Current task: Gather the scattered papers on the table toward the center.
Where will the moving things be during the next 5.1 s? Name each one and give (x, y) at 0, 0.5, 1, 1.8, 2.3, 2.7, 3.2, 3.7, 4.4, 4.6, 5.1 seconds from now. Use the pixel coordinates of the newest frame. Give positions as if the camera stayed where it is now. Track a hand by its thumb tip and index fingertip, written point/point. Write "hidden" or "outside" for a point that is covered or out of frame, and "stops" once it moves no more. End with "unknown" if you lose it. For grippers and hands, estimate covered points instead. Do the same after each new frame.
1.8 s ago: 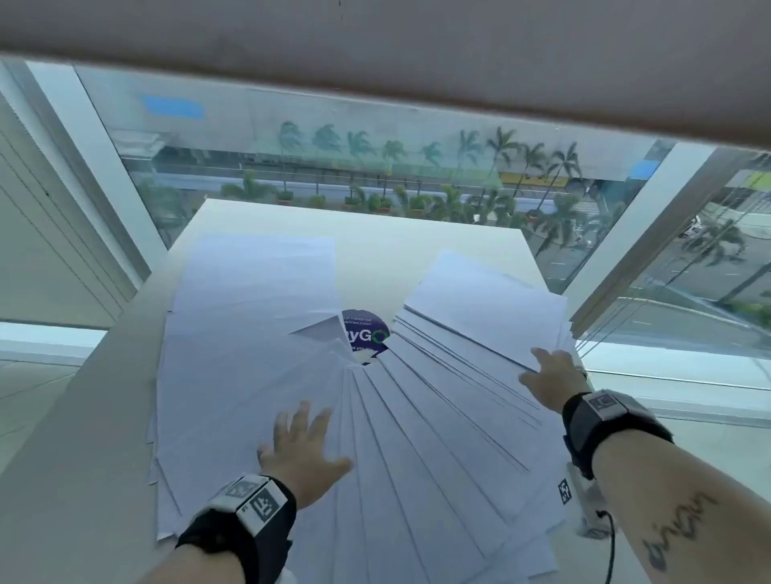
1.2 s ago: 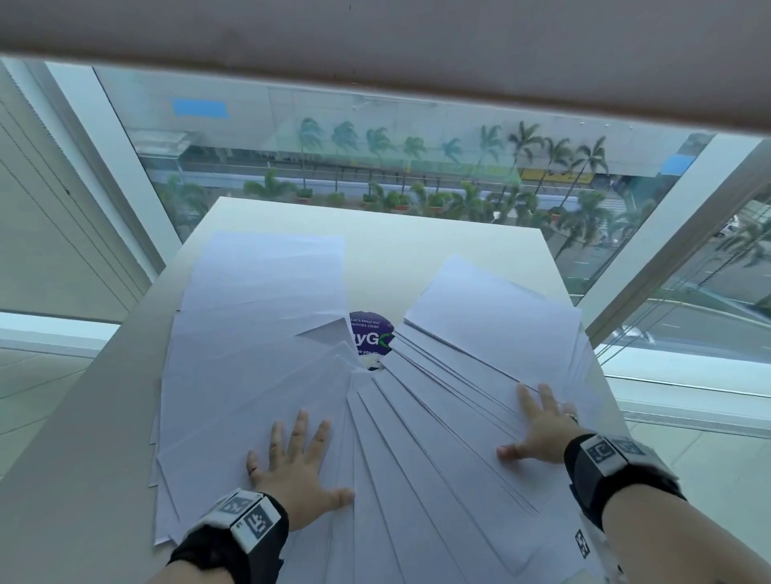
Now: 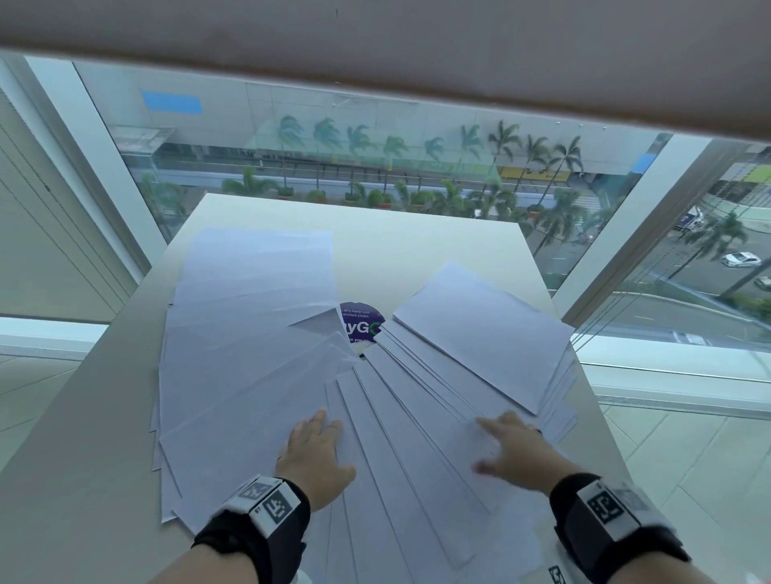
white paper sheets: (361, 413) (362, 412) (364, 408) (356, 418) (354, 423) (347, 424) (337, 431) (327, 435) (296, 422) (299, 416) (292, 407)
left hand: (352, 459)/(338, 411) (355, 469)/(338, 408) (354, 468)/(336, 408) (350, 469)/(333, 414) (328, 476)/(302, 436) (339, 507)/(301, 434) (328, 513)/(303, 442) (294, 540)/(287, 443) (251, 463)/(245, 396) (245, 431)/(231, 375) (243, 383)/(235, 345)
right hand: (470, 465)/(477, 415) (523, 402)/(519, 389) (525, 390)/(512, 389) (457, 454)/(442, 439) (520, 442)/(560, 418) (490, 490)/(526, 456) (479, 477)/(508, 480) (457, 495)/(484, 494) (416, 505)/(428, 510) (415, 483)/(435, 490) (392, 472)/(397, 475)

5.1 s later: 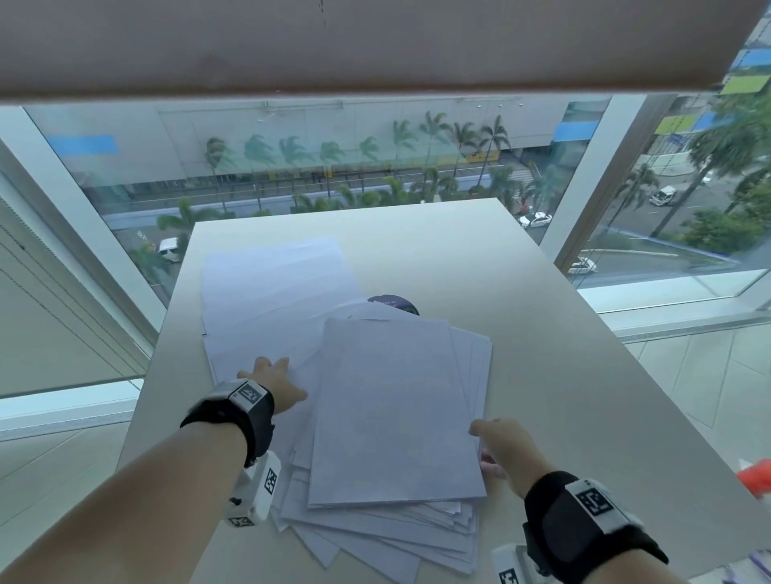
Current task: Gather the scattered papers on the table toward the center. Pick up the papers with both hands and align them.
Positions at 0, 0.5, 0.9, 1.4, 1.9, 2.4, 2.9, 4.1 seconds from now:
white paper sheets: (359, 401) (349, 392) (339, 390) (341, 394) (337, 388) (341, 391) (339, 394) (342, 457)
left hand: (306, 390)/(283, 359) (307, 386)/(272, 355) (309, 400)/(271, 360) (301, 401)/(270, 369) (270, 343)/(243, 323) (258, 309)/(230, 289) (258, 334)/(227, 326) (221, 461)/(188, 448)
right hand: (470, 434)/(473, 436) (447, 420)/(457, 420) (445, 406)/(443, 407) (449, 398)/(453, 400) (455, 398)/(459, 396) (454, 397)/(464, 394) (444, 397)/(463, 396) (433, 430)/(471, 380)

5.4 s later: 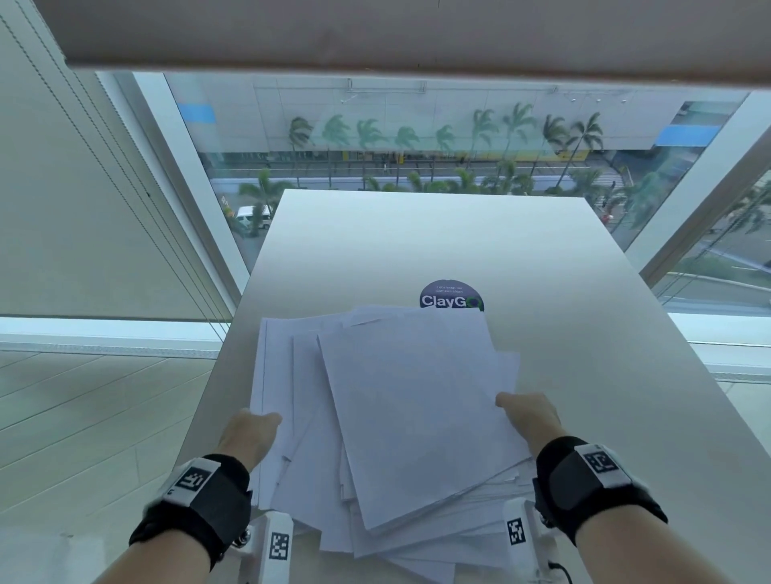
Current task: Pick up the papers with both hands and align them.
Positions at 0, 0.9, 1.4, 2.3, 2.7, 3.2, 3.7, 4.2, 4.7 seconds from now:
white paper sheets: (395, 427) (399, 426) (398, 426) (378, 437) (377, 437) (380, 439) (375, 437) (362, 432) (361, 438)
left hand: (275, 421)/(255, 422) (319, 421)/(279, 415) (321, 424)/(275, 415) (314, 437)/(268, 428) (307, 438)/(270, 432) (301, 446)/(276, 439) (301, 438)/(276, 429) (292, 444)/(278, 441) (287, 438)/(271, 441)
right hand: (495, 403)/(514, 408) (490, 410)/(498, 413) (484, 400)/(497, 404) (467, 393)/(471, 396) (467, 397)/(475, 402) (465, 394)/(466, 399) (452, 403)/(454, 408) (422, 399)/(434, 391) (421, 385)/(434, 393)

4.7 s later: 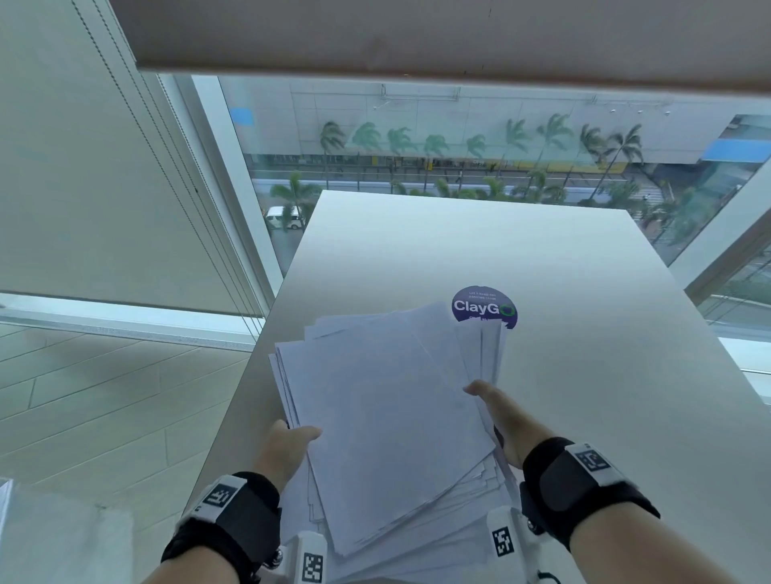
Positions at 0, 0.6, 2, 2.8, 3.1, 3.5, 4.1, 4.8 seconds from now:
white paper sheets: (390, 436) (393, 431) (426, 346) (478, 318) (489, 307) (485, 321) (481, 329) (481, 327)
left hand: (318, 430)/(302, 431) (327, 429)/(332, 421) (368, 401)/(369, 385) (396, 322)/(398, 313) (401, 305)/(400, 296) (403, 313)/(403, 304) (405, 318)/(400, 288) (417, 320)/(410, 289)
right hand: (453, 388)/(464, 397) (456, 407)/(468, 404) (511, 368)/(512, 369) (544, 354)/(553, 339) (559, 344)/(565, 322) (549, 336)/(556, 331) (567, 357)/(543, 326) (549, 346)/(545, 318)

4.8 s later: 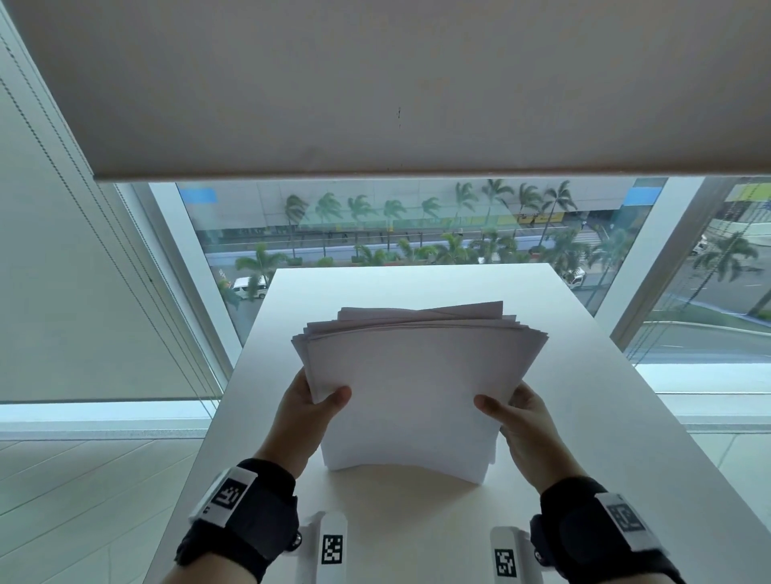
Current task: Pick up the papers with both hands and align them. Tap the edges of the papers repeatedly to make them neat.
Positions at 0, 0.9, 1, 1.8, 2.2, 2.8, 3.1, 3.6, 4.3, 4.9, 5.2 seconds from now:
white paper sheets: (413, 391) (419, 361) (425, 370) (411, 398) (417, 377) (403, 427) (404, 426) (399, 426) stops
left hand: (353, 392)/(347, 364) (322, 380)/(309, 364) (326, 387)/(318, 363) (332, 385)/(340, 384) (322, 395)/(325, 380) (320, 432)/(316, 419) (320, 430)/(316, 417) (327, 441)/(324, 418) (329, 441)/(326, 421) (325, 444)/(324, 427) (322, 445)/(325, 425)
right hand: (475, 402)/(471, 376) (490, 337)/(488, 332) (490, 335)/(486, 332) (540, 389)/(573, 361) (525, 399)/(510, 381) (494, 422)/(488, 410) (496, 417)/(491, 398) (501, 397)/(517, 327) (472, 402)/(471, 335) (385, 419)/(373, 343) (348, 426)/(329, 353)

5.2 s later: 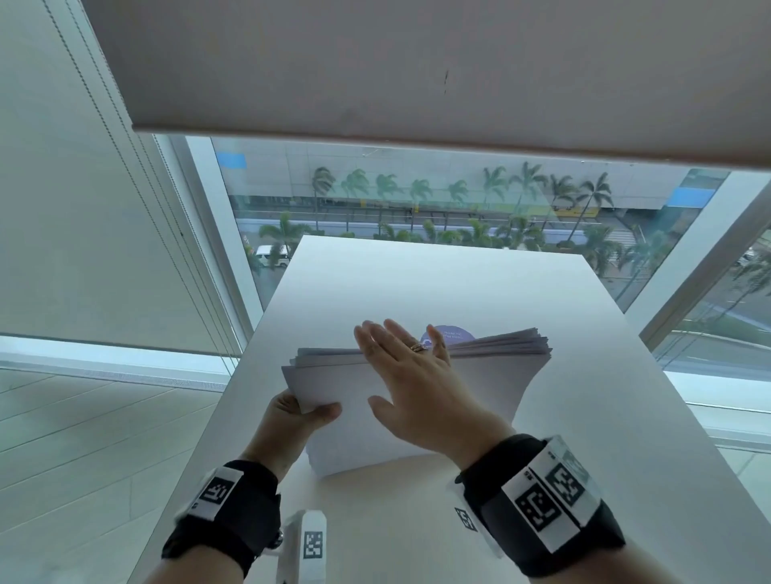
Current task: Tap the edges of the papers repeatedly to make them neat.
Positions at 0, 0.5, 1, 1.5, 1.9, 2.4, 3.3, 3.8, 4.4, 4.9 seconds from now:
left hand: (339, 407)/(343, 388) (344, 410)/(344, 390) (337, 414)/(341, 397) (345, 403)/(345, 379) (344, 385)/(347, 372) (339, 381)/(339, 369) (337, 387)/(341, 374) (336, 385)/(345, 371) (332, 387)/(340, 373) (329, 376)/(340, 366)
right hand: (368, 390)/(355, 317) (348, 389)/(313, 323) (403, 377)/(373, 311) (513, 377)/(517, 378) (521, 378)/(525, 385) (515, 375)/(501, 357) (391, 401)/(376, 321) (344, 396)/(303, 335) (499, 388)/(491, 356) (518, 405)/(515, 395)

